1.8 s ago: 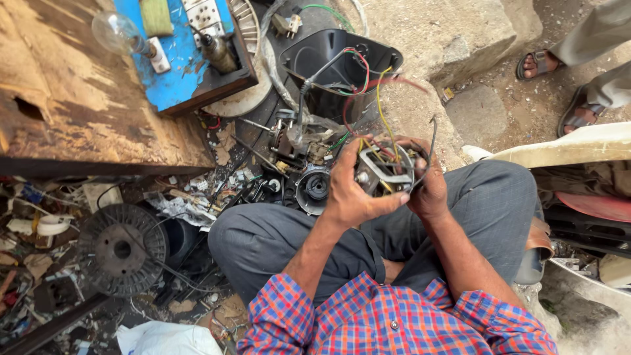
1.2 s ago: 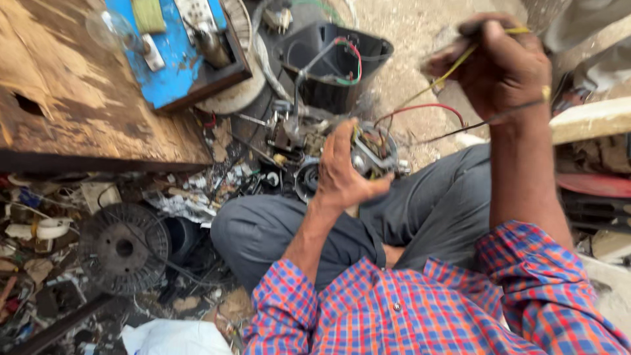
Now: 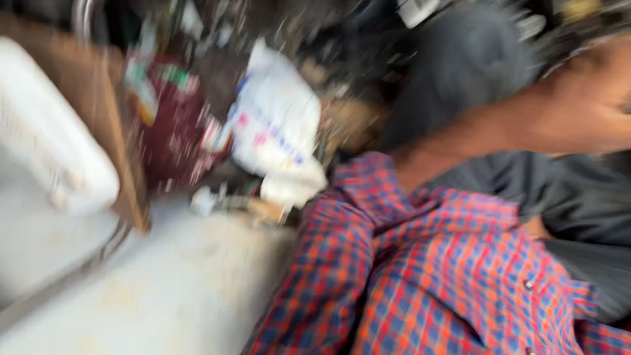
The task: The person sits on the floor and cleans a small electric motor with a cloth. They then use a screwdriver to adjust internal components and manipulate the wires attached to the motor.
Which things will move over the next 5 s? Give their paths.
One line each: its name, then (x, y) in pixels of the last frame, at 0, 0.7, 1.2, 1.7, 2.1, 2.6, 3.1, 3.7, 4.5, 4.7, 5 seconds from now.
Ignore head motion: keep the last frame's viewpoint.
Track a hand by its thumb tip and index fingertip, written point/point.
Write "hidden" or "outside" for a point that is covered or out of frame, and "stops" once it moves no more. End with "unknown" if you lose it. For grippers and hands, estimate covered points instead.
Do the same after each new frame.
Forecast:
brown cleaning cloth: hidden (213, 55) (206, 47) (263, 27) outside outside outside outside outside outside outside
left hand: outside (231, 80)/(196, 65) (176, 51)/(182, 50) (230, 10)/outside unknown

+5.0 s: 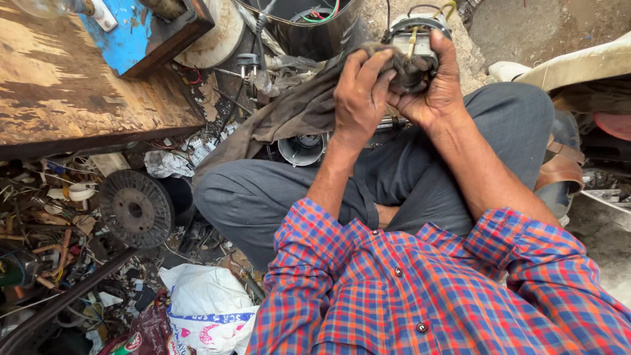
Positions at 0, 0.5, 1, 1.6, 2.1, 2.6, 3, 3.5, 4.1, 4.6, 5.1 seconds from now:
electric motor stator with wires: (418, 43) (427, 41) (420, 46) (413, 40) (401, 44) (408, 44) (406, 41) (409, 35) (411, 43) (407, 30) (407, 34)
brown cleaning cloth: (301, 108) (299, 107) (277, 119) (303, 114) (303, 117) (303, 116) (304, 113) (291, 120) (292, 118) (307, 111) (312, 103)
left hand: (393, 71)/(387, 52) (392, 103)/(395, 74) (387, 117)/(402, 84) (392, 131)/(395, 118) (420, 135)/(409, 128) (402, 118)/(399, 112) (397, 116)/(395, 108) (384, 92)/(377, 69) (358, 88)/(347, 69) (380, 107)/(378, 82) (401, 108)/(400, 96)
right hand: (442, 33)/(396, 39) (460, 27)/(409, 30) (440, 32)/(409, 31) (434, 34)/(408, 30) (423, 37)/(396, 40) (423, 35)/(400, 31) (419, 36)/(399, 37) (436, 22)/(400, 31) (427, 37)/(399, 40) (420, 47)/(392, 46) (419, 45)/(390, 39)

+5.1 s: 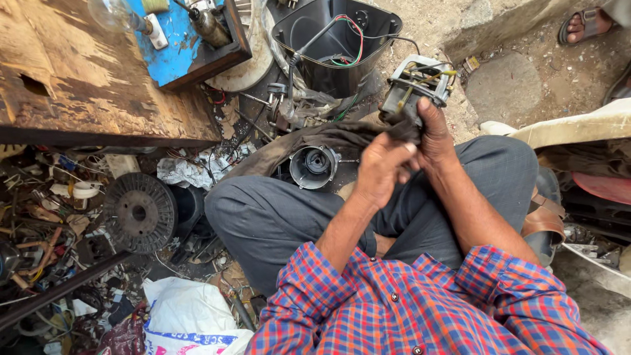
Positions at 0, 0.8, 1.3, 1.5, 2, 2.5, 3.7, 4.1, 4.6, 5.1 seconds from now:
electric motor stator with wires: (416, 91) (420, 98) (406, 103) (412, 105) (383, 130) (383, 133) (394, 122) (393, 122) (409, 115) (395, 116)
brown cleaning cloth: (330, 134) (322, 141) (308, 134) (328, 133) (273, 147) stops
left hand: (406, 149)/(405, 139) (369, 145)/(373, 134) (357, 116)/(354, 101) (322, 138)/(322, 121) (388, 157)/(361, 95) (373, 133)/(373, 112) (394, 154)/(376, 107) (394, 154)/(378, 108) (398, 155)/(370, 103) (394, 149)/(375, 105)
right hand: (426, 100)/(402, 93) (409, 119)/(414, 78) (396, 134)/(398, 87) (408, 138)/(400, 92) (380, 158)/(400, 105) (399, 126)/(379, 116) (417, 108)/(395, 102) (418, 110)/(390, 105) (445, 102)/(395, 104) (431, 103)/(392, 104)

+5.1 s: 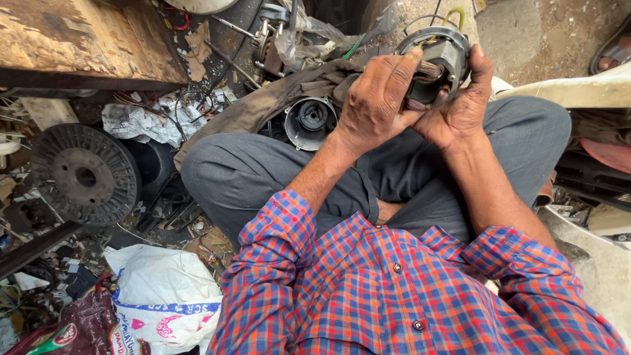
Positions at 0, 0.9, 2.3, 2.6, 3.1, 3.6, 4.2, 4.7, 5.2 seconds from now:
electric motor stator with wires: (434, 65) (478, 43) (436, 63) (461, 47) (445, 58) (444, 62) (447, 54) (460, 58) (470, 53)
brown cleaning cloth: (281, 97) (268, 100) (298, 90) (296, 92) (283, 93) (296, 93) (309, 85) (298, 94) (288, 91)
left hand: (423, 107)/(418, 48) (361, 101)/(361, 92) (403, 109)/(406, 102) (398, 93)/(398, 68) (383, 75)/(380, 59) (392, 121)/(398, 117) (422, 107)/(433, 94) (402, 94)/(403, 79) (377, 78)/(384, 60)
right hand: (485, 50)/(425, 48) (543, 48)/(454, 40) (481, 45)/(433, 39) (513, 43)/(446, 38) (503, 40)/(434, 36) (496, 40)/(445, 36) (457, 61)/(425, 57) (522, 54)/(453, 37) (531, 61)/(455, 25)

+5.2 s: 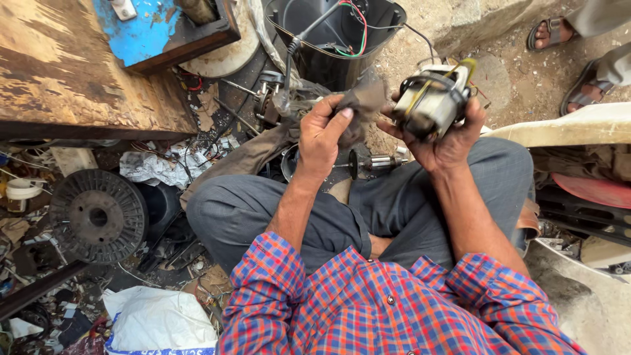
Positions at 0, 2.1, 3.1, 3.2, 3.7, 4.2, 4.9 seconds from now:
electric motor stator with wires: (432, 101) hidden (405, 79) (405, 79) (404, 90) (399, 101) (408, 95)
brown cleaning cloth: (286, 133) (315, 94) stops
small dark metal tool: hidden hidden (241, 137) (233, 145) (200, 193) (201, 196) (213, 150)
left hand: (359, 120)/(365, 107) (238, 246)/(232, 232) (253, 144)/(236, 122) (245, 150)/(230, 130) (214, 188)/(187, 165) (220, 188)/(194, 169) (227, 154)/(209, 136)
right hand: (477, 105)/(419, 80) (407, 73)/(391, 74) (440, 56)/(395, 56) (441, 60)/(396, 58) (435, 62)/(390, 64) (430, 73)/(389, 66) (448, 76)/(398, 73)

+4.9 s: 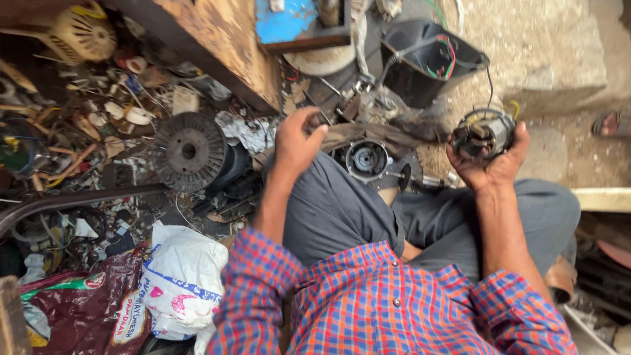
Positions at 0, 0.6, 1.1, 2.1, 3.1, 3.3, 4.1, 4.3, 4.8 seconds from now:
electric motor stator with wires: (484, 135) (491, 139) (491, 142) (496, 134) (501, 131) (504, 135) (499, 135) (496, 136) (497, 141)
round grey metal motor housing: (367, 160) (367, 160) (367, 160) (301, 100) (307, 107) stops
motor rotor with shaft and fan: (427, 181) (427, 181) (427, 181) (427, 181) (431, 181) (408, 161) (293, 97) (290, 100) (293, 114)
left hand: (324, 129)/(316, 110) (337, 98)/(334, 92) (348, 114)/(339, 110) (276, 107)/(271, 114) (421, 180)/(421, 177) (393, 174)/(391, 162) (287, 116)/(275, 105) (288, 119)/(275, 104) (291, 127)/(275, 109)
right hand: (527, 127)/(480, 116) (538, 132)/(486, 122) (540, 134)/(486, 125) (544, 135)/(490, 124) (548, 129)/(496, 113) (552, 134)/(499, 118) (543, 135)/(493, 123) stops

